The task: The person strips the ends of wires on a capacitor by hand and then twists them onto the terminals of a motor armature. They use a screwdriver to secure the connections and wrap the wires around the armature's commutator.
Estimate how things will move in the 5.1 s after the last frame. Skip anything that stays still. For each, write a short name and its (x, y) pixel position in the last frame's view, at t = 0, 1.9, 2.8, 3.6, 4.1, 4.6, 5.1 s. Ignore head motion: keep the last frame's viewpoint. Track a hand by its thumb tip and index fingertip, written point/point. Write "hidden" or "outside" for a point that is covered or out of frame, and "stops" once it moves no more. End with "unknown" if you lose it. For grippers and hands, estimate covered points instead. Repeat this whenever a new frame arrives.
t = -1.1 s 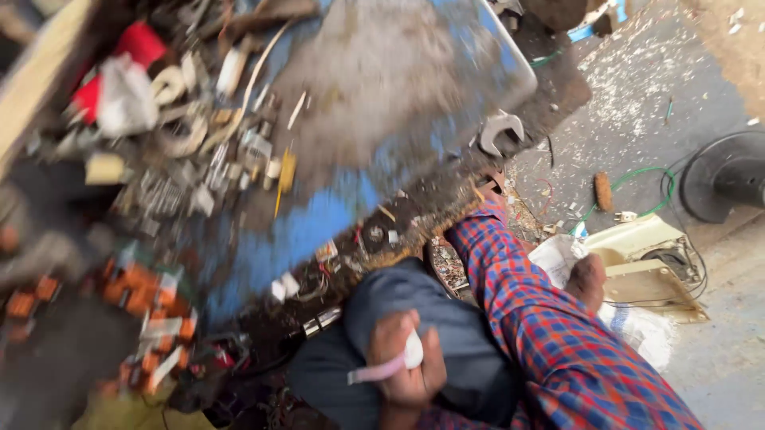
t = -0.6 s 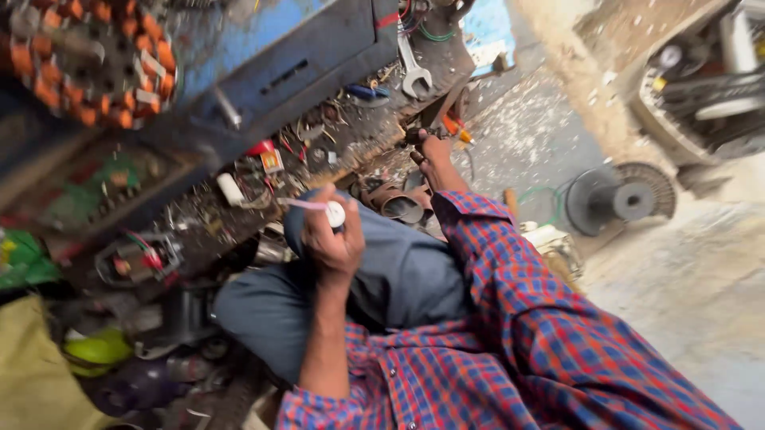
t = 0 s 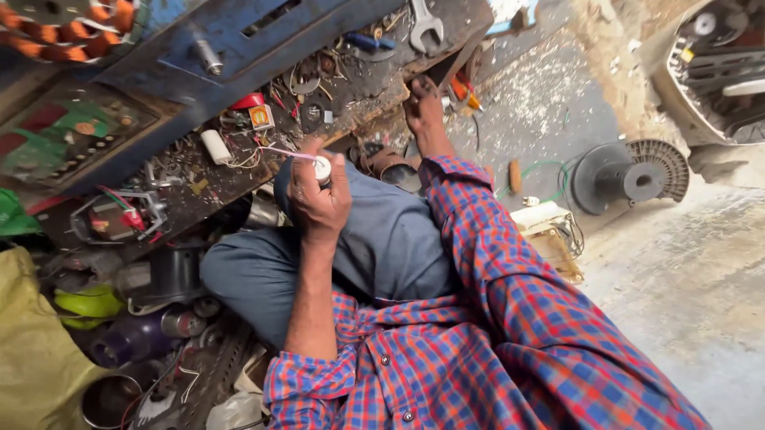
white capacitor with pink wires: (322, 168) hidden (280, 144) (275, 153) stops
blue-handled screwdriver: (359, 41) (359, 41) (359, 41) (359, 41) (349, 55) (338, 71) (325, 89)
left hand: (337, 155)/(316, 139) (279, 138)/(273, 135) (306, 134)/(286, 118) (270, 146)/(264, 136) unknown
right hand: (414, 79)/(420, 74) (384, 230)/(345, 214) (367, 258)/(340, 225) (372, 255)/(350, 230) (375, 263)/(350, 236) (376, 258)/(352, 233) (379, 249)/(355, 223)

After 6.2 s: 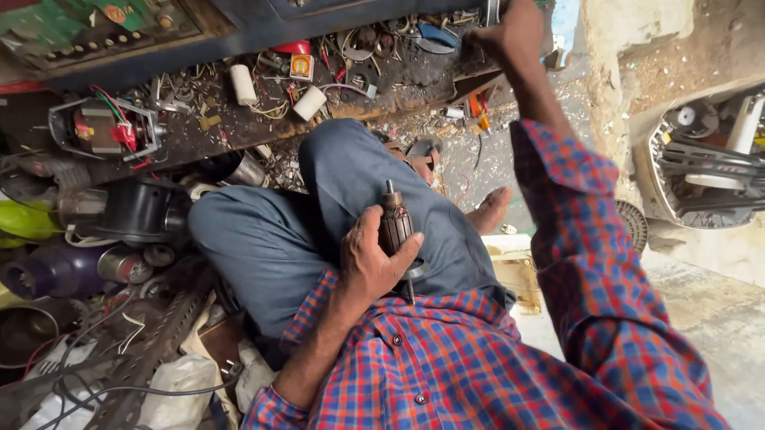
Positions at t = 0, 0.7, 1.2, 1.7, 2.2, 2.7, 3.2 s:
motor armature: (397, 229) (399, 228) (407, 223) stops
steel open-end wrench: (493, 12) (523, 26) (560, 43) (501, 39) (439, 35) (416, 40) (398, 44)
left hand: (418, 239)/(386, 211) (420, 237)/(390, 212) (426, 233)/(395, 204) (428, 229)/(395, 200) (428, 228)/(398, 202) (426, 229)/(399, 199) (424, 225)/(394, 204)

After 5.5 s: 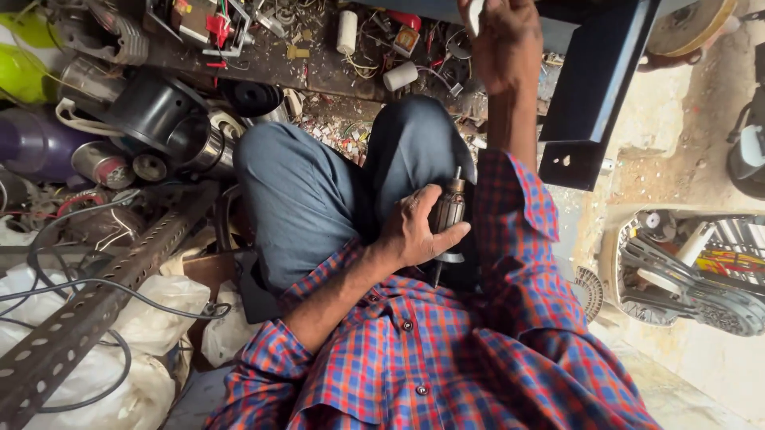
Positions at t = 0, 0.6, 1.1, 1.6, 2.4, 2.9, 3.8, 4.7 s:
motor armature: (449, 215) (448, 217) (453, 216) (444, 205) (482, 224) (467, 225) (482, 232) (478, 229)
blue-handled screwdriver: hidden hidden hidden hidden (383, 227) (446, 237) (462, 283) (473, 287)
blue metal cabinet door: (596, 84) (596, 84) (575, 96) hidden hidden hidden hidden hidden
left hand: (464, 228)/(439, 205) (464, 230)/(453, 190) (471, 227)/(451, 198) (462, 220)/(442, 187) (343, 178)/(377, 195) (478, 230)/(473, 216) (501, 242)/(501, 236) (502, 232)/(508, 228)
right hand: outside (466, 3)/outside (542, 134)/(567, 120) (468, 55)/(466, 44) (508, 227)/(461, 202) (443, 247)/(453, 210) (459, 256)/(465, 216) (456, 249)/(463, 212)

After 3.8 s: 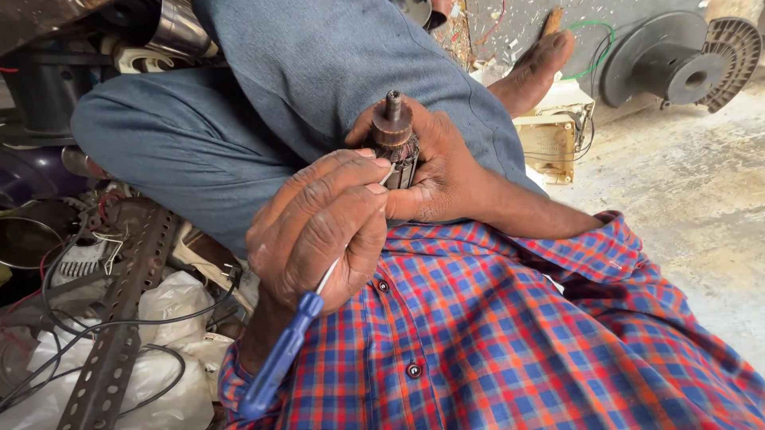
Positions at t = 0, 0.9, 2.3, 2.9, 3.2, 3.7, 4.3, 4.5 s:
motor armature: (396, 158) (390, 154) (410, 167) (419, 165) (422, 121) (410, 81) (397, 115) (395, 117)
blue-handled screwdriver: (313, 299) (331, 302) (230, 258) (233, 248) (183, 160) (198, 98) outside outside
left hand: (389, 189)/(371, 189) (384, 173)/(373, 175) (348, 192)/(331, 182) (348, 204)/(338, 190) (261, 168)/(281, 159) (234, 123)/(226, 109) outside outside
right hand: (365, 213)/(363, 143) (358, 204)/(363, 136) (393, 220)/(377, 163) (409, 222)/(385, 160) (459, 116)/(382, 102) (440, 80)/(383, 51) (403, 147)/(377, 84) (406, 141)/(375, 80)

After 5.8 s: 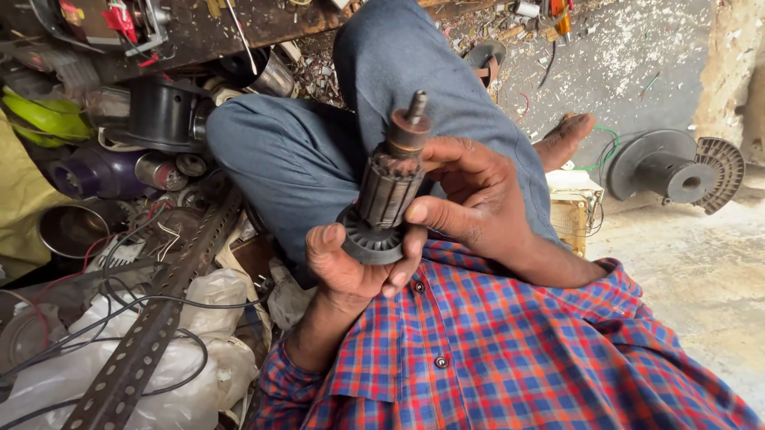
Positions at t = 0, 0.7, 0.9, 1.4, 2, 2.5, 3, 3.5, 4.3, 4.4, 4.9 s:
white capacitor with pink wires: (341, 2) (341, 2) (341, 2) (341, 2) (341, 2) (341, 2) (341, 2) outside (465, 101) (471, 102) hidden
motor armature: (390, 191) (370, 207) (374, 231) (366, 202) (344, 132) (368, 113) (435, 145) (449, 121) (442, 138) stops
left hand: (332, 228)/(410, 203) (324, 228)/(399, 225) (321, 233)/(394, 229) (325, 235)/(393, 226) (332, 188)/(343, 156) (352, 166)/(351, 130) (420, 187)/(408, 135) (358, 2)/outside (482, 112)/(466, 71) (488, 117)/(477, 73) (497, 134)/(492, 116)
right hand: (416, 209)/(411, 152) (391, 240)/(399, 171) (390, 263)/(406, 190) (400, 207)/(401, 134) outside (595, 5)/outside (455, 184)/(458, 139) (440, 148)/(438, 94) (494, 139)/(500, 93) (478, 143)/(486, 97) (494, 128)/(489, 120)

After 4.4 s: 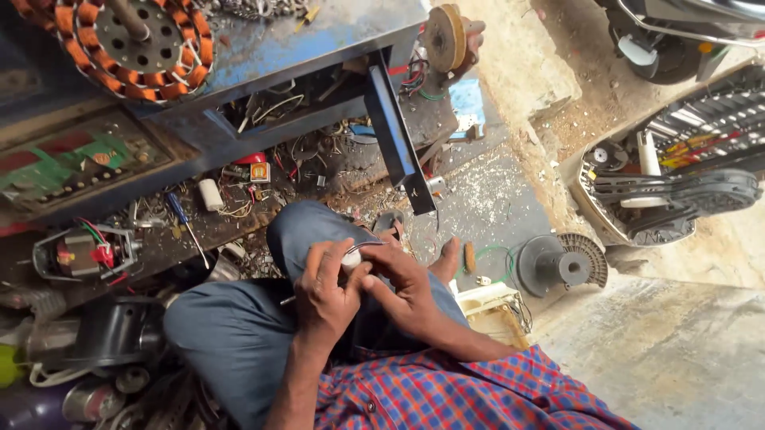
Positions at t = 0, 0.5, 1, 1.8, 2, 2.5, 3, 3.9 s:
left hand: (367, 264)/(348, 241) (372, 273)/(364, 264) (366, 270)/(359, 270) (365, 271)/(365, 270) (366, 271)/(366, 272) (353, 263)/(350, 262) (353, 257)/(346, 255) (337, 252)/(336, 258)
right hand: (368, 281)/(364, 251) (370, 270)/(366, 265) (390, 253)/(380, 247) (388, 264)/(387, 263) (390, 256)/(387, 259) (369, 269)/(370, 263) (377, 264)/(375, 262) (365, 263)/(361, 261)

